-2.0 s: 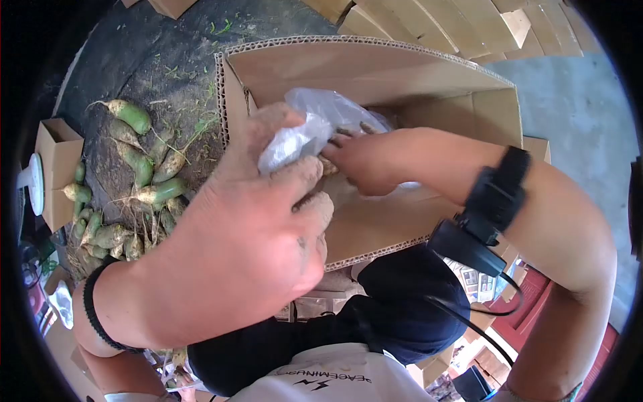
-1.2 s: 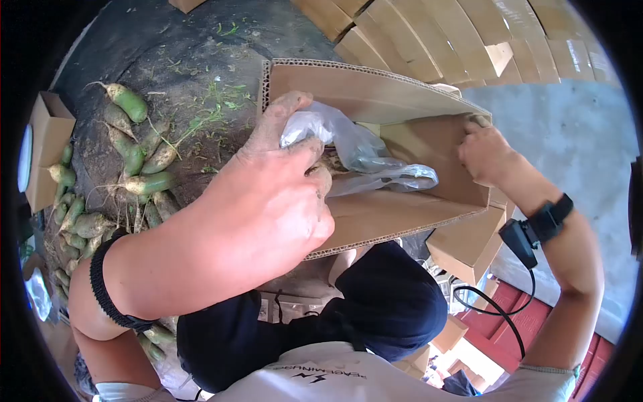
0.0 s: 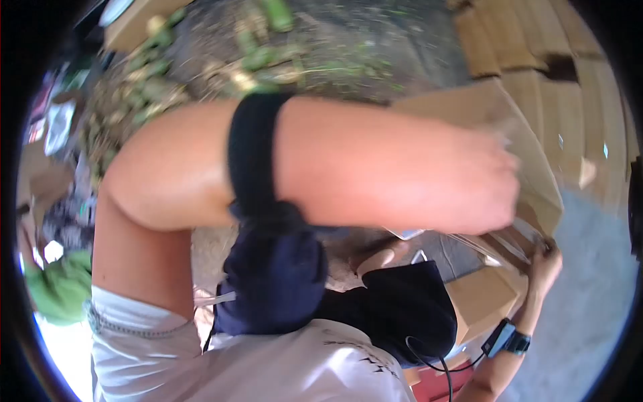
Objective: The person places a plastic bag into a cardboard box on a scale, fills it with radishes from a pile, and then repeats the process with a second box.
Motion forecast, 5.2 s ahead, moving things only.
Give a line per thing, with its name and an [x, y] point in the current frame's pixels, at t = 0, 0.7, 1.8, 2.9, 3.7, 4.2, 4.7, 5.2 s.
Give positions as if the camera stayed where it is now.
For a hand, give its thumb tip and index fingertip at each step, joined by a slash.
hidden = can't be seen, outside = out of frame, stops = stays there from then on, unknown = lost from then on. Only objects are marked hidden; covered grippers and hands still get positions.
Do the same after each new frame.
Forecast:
clear plastic bag: [520, 233] [513, 204] [510, 204] [504, 227] stops
plump green radish with mottled root: hidden [144, 192] [168, 228] outside [488, 9] outside outside [623, 135]
left hand: [468, 175]/[486, 169] [148, 168]/[148, 156] [154, 230]/[174, 230] [328, 96]/[331, 99] outside outside outside [255, 62]/[252, 61]
right hand: [540, 240]/[543, 238] [550, 244]/[552, 242] [527, 268]/[543, 259] outside outside/[498, 11] outside/[461, 14] outside unknown

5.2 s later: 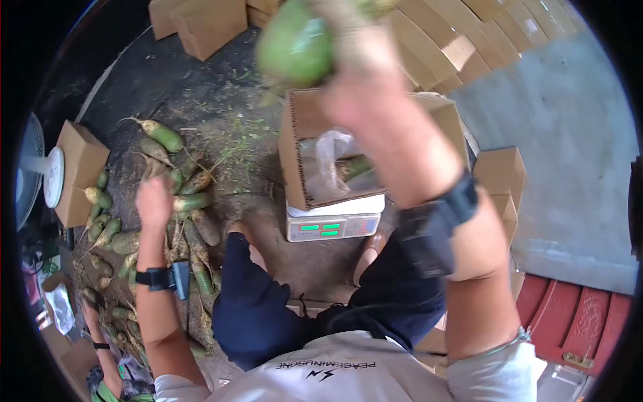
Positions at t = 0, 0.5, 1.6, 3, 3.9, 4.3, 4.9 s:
clear plastic bag: [334, 166] [334, 166] [356, 134] [388, 171] [336, 130] stops
plump green radish with mottled root: [311, 32] [494, 98] [366, 145] hidden hidden hidden hidden
left hand: [169, 188]/[168, 188] [355, 156]/[358, 151] [305, 198]/[317, 159] [300, 149]/[299, 149] [223, 179]/[217, 178] [191, 220]/[193, 212] [159, 257]/[144, 255]
right hand: outside [495, 101]/[479, 83] [381, 155]/[372, 134] [446, 164]/[439, 150] [425, 155]/[419, 141] [416, 159]/[408, 151] [409, 163]/[399, 159]

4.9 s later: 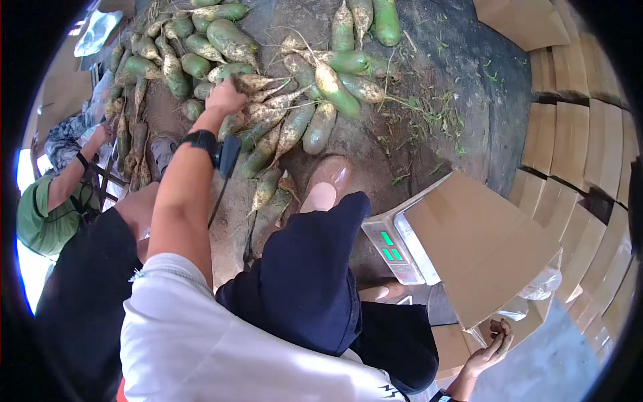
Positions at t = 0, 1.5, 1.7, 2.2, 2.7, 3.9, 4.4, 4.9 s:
long green radish: hidden [295, 72] [295, 72] [295, 72] [323, 82] [260, 65] [553, 347] [559, 397]
green radish with yellow tip: [337, 90] [402, 119] [431, 142] [431, 142] [431, 142] [431, 142] hidden hidden
small dull green radish: [261, 153] hidden [248, 167] [252, 134] [261, 166] hidden hidden hidden
left hand: [241, 94]/[229, 74] [277, 126]/[235, 119] [273, 137]/[233, 130] [279, 138]/[235, 134] [315, 67]/[304, 43] [155, 57]/[167, 45] unknown
right hand: [503, 335]/[502, 322] [503, 336]/[500, 323] [503, 335]/[501, 324] [503, 337]/[502, 325] [502, 337]/[500, 324] [502, 336]/[507, 325] outside/[570, 351] [586, 339]/[594, 336]

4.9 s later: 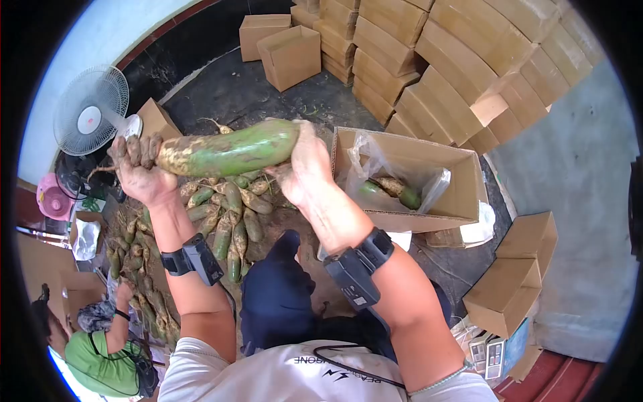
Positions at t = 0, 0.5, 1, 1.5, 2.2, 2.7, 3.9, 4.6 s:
clear plastic bag: [392, 183] [392, 183] [389, 183] [357, 184] [359, 183] [362, 181] [368, 180] [373, 185]
long green radish: [231, 151] [332, 83] [480, 126] [403, 161] [390, 173] [394, 153] [382, 198] [399, 197]
left hand: [118, 141]/[126, 156] [202, 96]/[224, 77] [363, 195]/[370, 192] [339, 203]/[332, 199] [326, 206]/[337, 204] [333, 203]/[338, 208] [343, 199]/[341, 199] [350, 193]/[346, 195]
right hand: [301, 120]/[272, 122] [338, 63]/[338, 64] [471, 130]/[467, 113] [408, 185]/[397, 153] [405, 192]/[388, 169] [400, 176]/[394, 146] [403, 215]/[398, 202] [426, 211]/[421, 198]

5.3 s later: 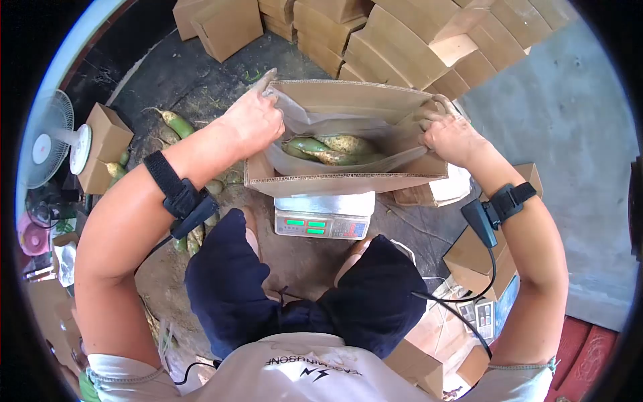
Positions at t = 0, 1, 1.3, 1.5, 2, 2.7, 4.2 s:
muddy green radish: hidden hidden [179, 227] [179, 227] [179, 227] [179, 227] [164, 212]
left hand: [262, 129]/[256, 130] [232, 158]/[239, 142] [214, 216]/[214, 207] [216, 253]/[216, 243] [227, 277]/[223, 274] [196, 260]/[194, 262] [148, 217]/[169, 211]
right hand: [435, 147]/[433, 146] [439, 183]/[445, 159] [443, 204]/[449, 188] [459, 204]/[465, 189] [439, 207]/[445, 190] [373, 159]/[380, 140] [337, 157]/[334, 141]

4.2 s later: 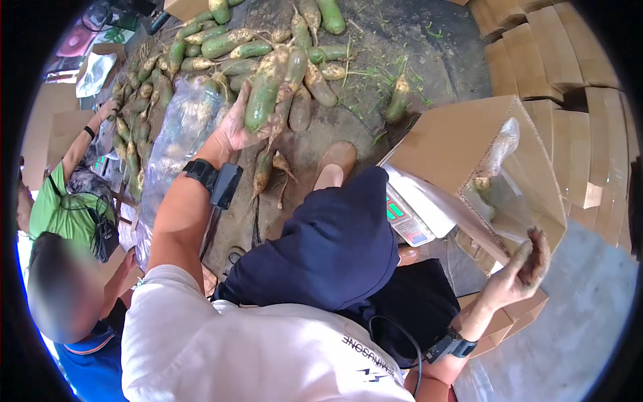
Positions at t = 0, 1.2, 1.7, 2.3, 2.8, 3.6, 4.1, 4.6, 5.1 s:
muddy green radish: [266, 88] [360, 14] outside [484, 131] [513, 210] hidden hidden hidden hidden
pale dirt-covered radish: [279, 117] [279, 117] [279, 117] [279, 117] [279, 117] [279, 117] [279, 117] [277, 113] [318, 103]
left hand: [243, 82]/[277, 94] outside/[336, 2] outside/[328, 8] [445, 19]/[450, 4] [314, 88]/[305, 80] [266, 87]/[266, 82] [279, 142]/[267, 140] [258, 115]/[260, 123] [297, 127]/[299, 130]
right hand: [528, 245]/[539, 235] [433, 20]/outside [456, 6]/outside [588, 141]/[601, 120] [533, 237]/[535, 211] [528, 236]/[526, 228] [522, 238]/[522, 221] [521, 236]/[518, 220] [519, 241]/[515, 224]

